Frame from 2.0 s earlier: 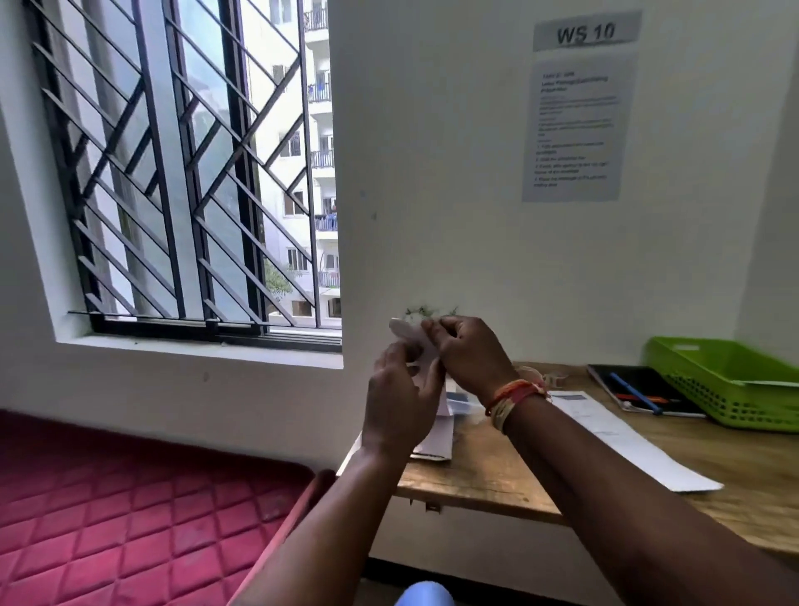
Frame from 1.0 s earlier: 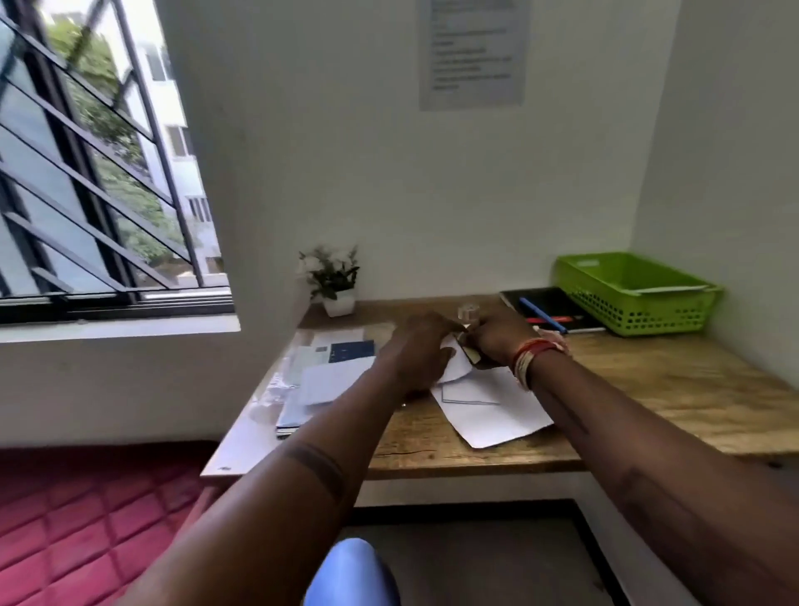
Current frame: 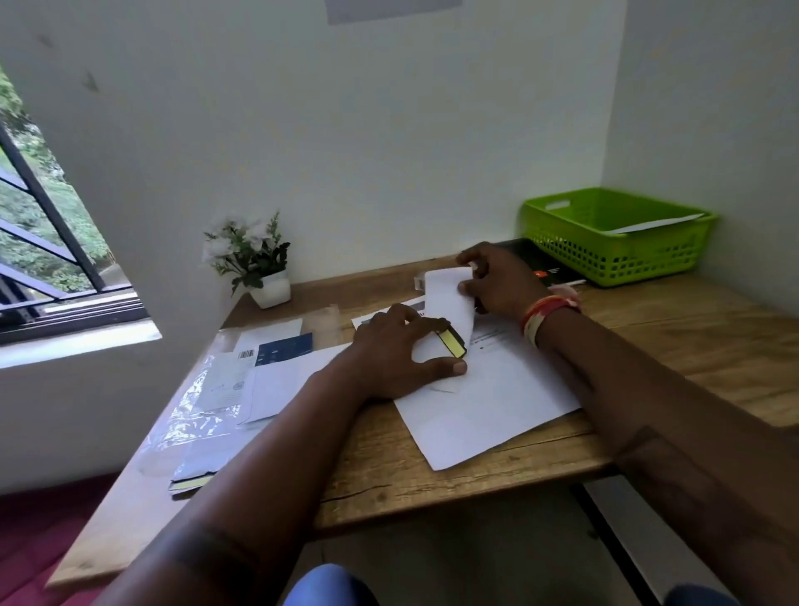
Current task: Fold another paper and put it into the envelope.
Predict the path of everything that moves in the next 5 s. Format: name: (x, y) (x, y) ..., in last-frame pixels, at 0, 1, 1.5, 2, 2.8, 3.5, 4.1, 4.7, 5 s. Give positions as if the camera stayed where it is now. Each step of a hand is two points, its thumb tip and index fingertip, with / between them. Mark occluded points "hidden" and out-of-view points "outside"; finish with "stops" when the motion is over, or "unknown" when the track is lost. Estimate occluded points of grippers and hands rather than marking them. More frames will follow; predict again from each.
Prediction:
folded white paper: (447, 300) (517, 281) (495, 295) (478, 302) (455, 305) (427, 320) hidden hidden hidden
left hand: (462, 364)/(447, 326) (464, 361)/(434, 325) (464, 362)/(433, 318) (461, 352)/(430, 317) (460, 350)/(426, 319) (461, 354)/(425, 320) (461, 352)/(429, 319) (468, 352)/(434, 315) (460, 340)/(435, 301)
right hand: (462, 286)/(460, 263) (491, 271)/(478, 277) (485, 277)/(472, 281) (426, 317)/(439, 301) (436, 324)/(433, 316) (436, 308)/(432, 309) (437, 316)/(440, 318) (436, 319)/(433, 319) (451, 319)/(457, 319)

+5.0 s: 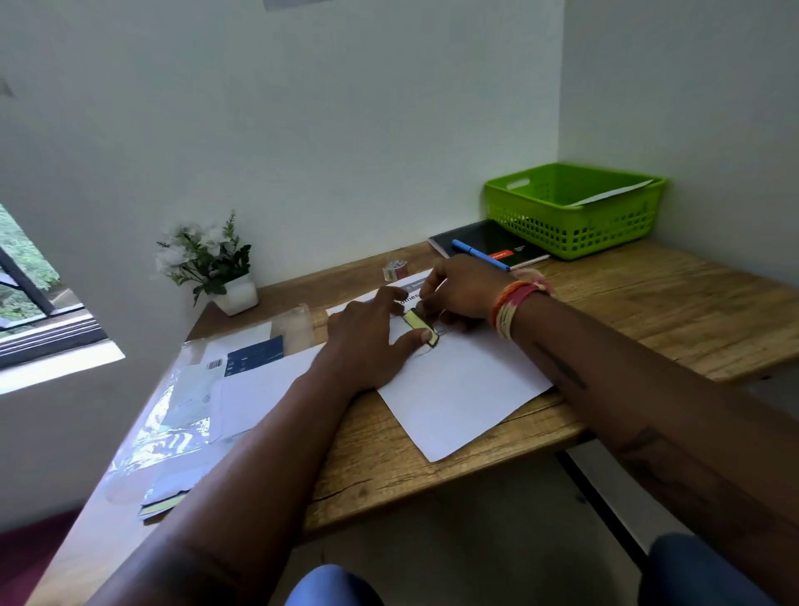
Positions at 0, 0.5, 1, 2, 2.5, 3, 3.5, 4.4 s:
white envelope with yellow lining: (300, 366) (300, 366) (298, 370) (293, 371) (293, 373) (294, 378) (307, 375) (313, 267)
left hand: (432, 326)/(404, 291) (436, 341)/(406, 289) (436, 347)/(408, 303) (439, 349)/(404, 315) (439, 353)/(402, 313) (416, 327)/(404, 319) (407, 311)/(384, 303) (384, 169)/(394, 189)
right hand: (421, 307)/(428, 307) (415, 310)/(418, 297) (405, 318)/(408, 314) (404, 333)/(419, 326) (418, 339)/(424, 335) (413, 346)/(429, 336) (416, 344)/(429, 335) (404, 202)/(419, 209)

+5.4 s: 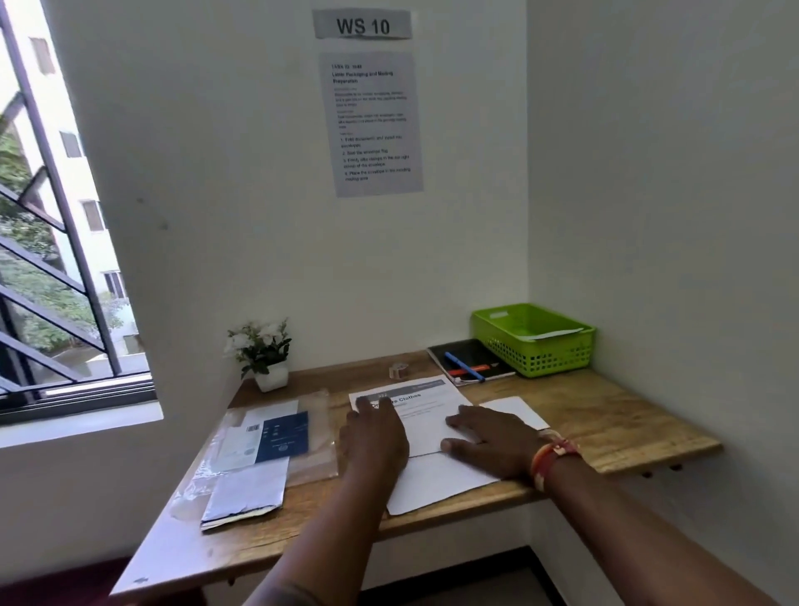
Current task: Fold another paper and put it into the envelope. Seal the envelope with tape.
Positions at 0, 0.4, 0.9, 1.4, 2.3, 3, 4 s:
white envelope with yellow lining: (456, 431) (463, 432) (473, 434) (471, 434) (468, 435) (453, 432) (453, 432)
small clear tape roll: (398, 371) (398, 371) (398, 371) (398, 371) (398, 371) (398, 371) (415, 364)
left hand: (390, 429)/(384, 401) (451, 434)/(440, 408) (454, 436)/(439, 408) (452, 436)/(420, 411) (451, 438)/(420, 411) (416, 408)/(415, 410) (418, 365)/(417, 366)
right hand: (446, 441)/(447, 415) (458, 431)/(457, 407) (487, 420)/(495, 398) (495, 422)/(507, 398) (495, 418)/(502, 396) (424, 372)/(420, 370) (417, 367)/(417, 353)

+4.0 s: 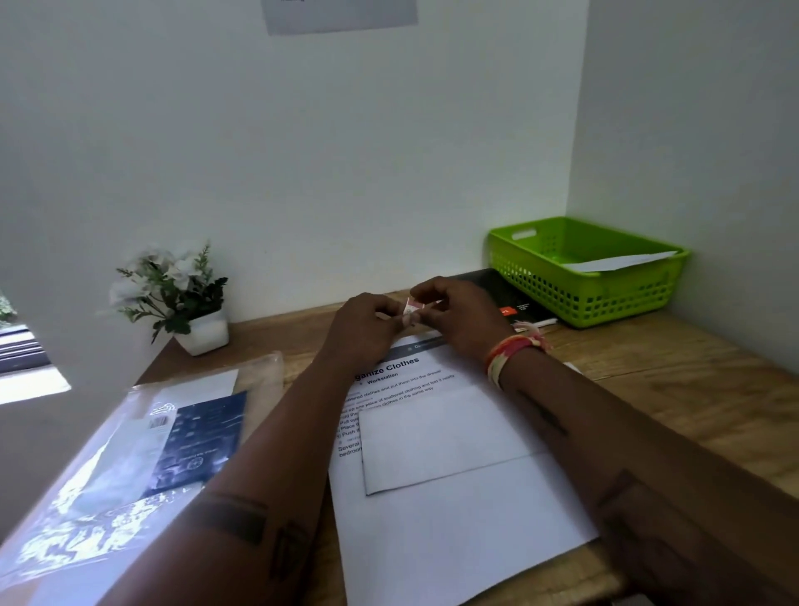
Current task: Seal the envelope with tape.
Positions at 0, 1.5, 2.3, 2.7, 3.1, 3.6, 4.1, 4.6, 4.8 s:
white envelope with yellow lining: (468, 431) (468, 431) (468, 431) (468, 431) (468, 431) (468, 431) (529, 413) (532, 413) (536, 416)
small clear tape roll: (409, 312) (413, 317) (396, 311) (382, 319) stops
small pink stamp: hidden (418, 314) (438, 291) (417, 291) (412, 291) (431, 293) (540, 335) (562, 378) (562, 377)
left hand: (414, 314)/(412, 315) (419, 318)/(415, 318) (395, 310)/(392, 315) (376, 301)/(378, 298) (405, 290)/(410, 304) (421, 299)/(425, 304) (533, 382)/(528, 385) (540, 396)/(537, 376) (541, 397)/(536, 376)
right hand: (412, 317)/(412, 295) (422, 313)/(422, 309) (449, 279)/(450, 280) (426, 291)/(426, 288) (418, 295)/(421, 290) (437, 285)/(435, 283) (543, 332)/(548, 328) (559, 373)/(560, 363) (556, 375)/(558, 363)

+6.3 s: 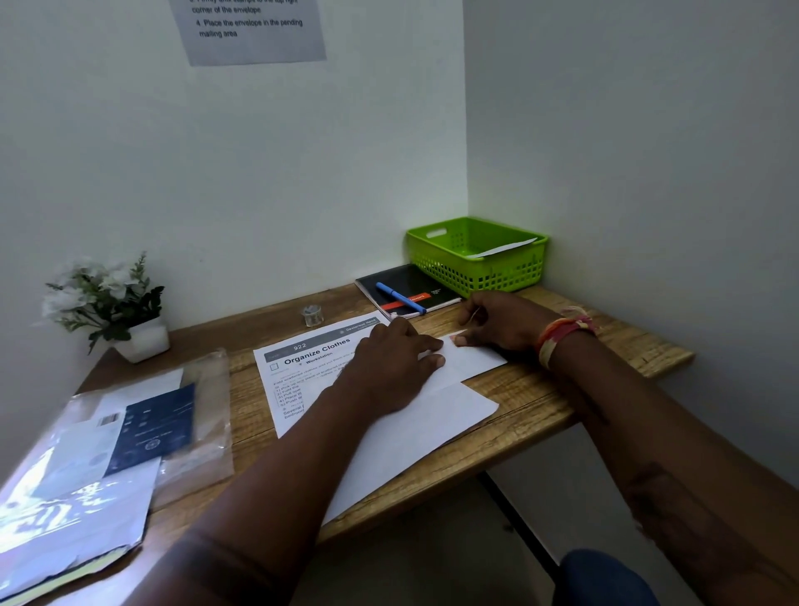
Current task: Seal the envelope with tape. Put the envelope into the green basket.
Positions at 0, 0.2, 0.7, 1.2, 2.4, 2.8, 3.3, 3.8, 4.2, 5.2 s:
white envelope with yellow lining: (442, 370) (442, 368) (444, 367) (445, 364) (431, 350) (504, 229) (475, 234) (502, 248) stops
printed worksheet: (368, 410) (368, 410) (368, 410) (368, 410) (368, 410) (368, 410) (368, 410) (364, 410) (338, 427) (375, 415)
small pink stamp: (458, 340) (458, 338) (460, 341) (462, 336) (466, 321) (576, 233) hidden hidden hidden hidden
left hand: (441, 353)/(441, 338) (440, 352)/(445, 336) (436, 350)/(454, 327) (436, 347)/(450, 323) (416, 324)/(415, 321) (464, 278)/(467, 256) (428, 324)/(426, 310) (438, 354)/(419, 348) (449, 391)/(442, 397) (405, 370)/(415, 360)
right hand: (453, 340)/(460, 322) (454, 340)/(457, 325) (458, 328)/(464, 325) (455, 341)/(465, 325) (462, 320)/(476, 329) (565, 241)/(574, 245) (511, 239)/(519, 243) (527, 215)/(513, 248) (378, 324)/(389, 319) (438, 347)/(433, 352)

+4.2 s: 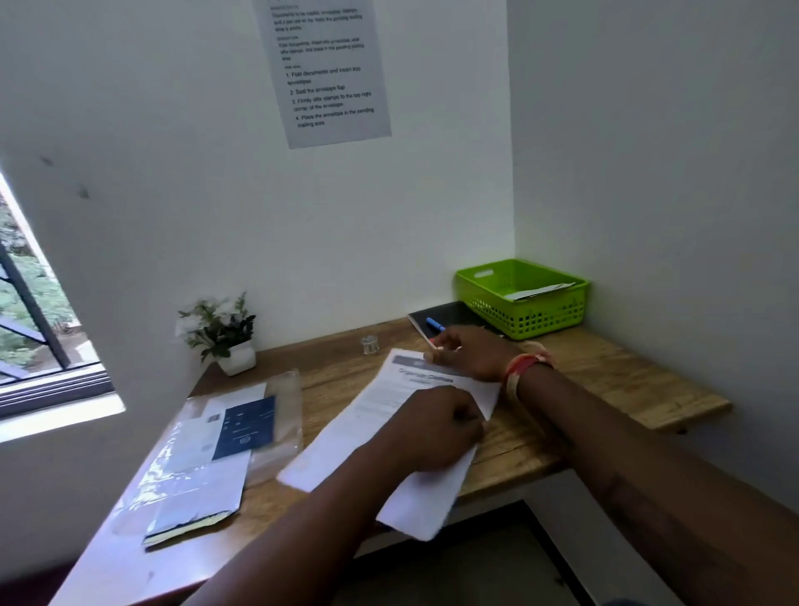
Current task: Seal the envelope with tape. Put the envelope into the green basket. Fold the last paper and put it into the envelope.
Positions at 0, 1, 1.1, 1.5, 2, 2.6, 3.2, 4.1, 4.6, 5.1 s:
printed worksheet: (387, 437) (417, 434) (410, 430) (401, 428) (402, 428) (404, 430) (405, 425) (412, 418) (409, 416) (396, 424)
left hand: (482, 417)/(477, 423) (447, 397)/(456, 389) (440, 392)/(448, 386) (450, 393)/(442, 363) (452, 392)/(456, 378) (451, 393)/(455, 379) (450, 392)/(455, 378) (431, 389)/(439, 374) (432, 388)/(417, 355) (401, 374)/(380, 341)
right hand: (425, 356)/(435, 352) (476, 379)/(472, 383) (470, 385)/(469, 386) (463, 391)/(465, 389) (468, 397)/(479, 385) (489, 414)/(475, 404) (460, 365)/(451, 362) (441, 368)/(444, 343) (430, 366)/(426, 363) (421, 396)/(415, 390)

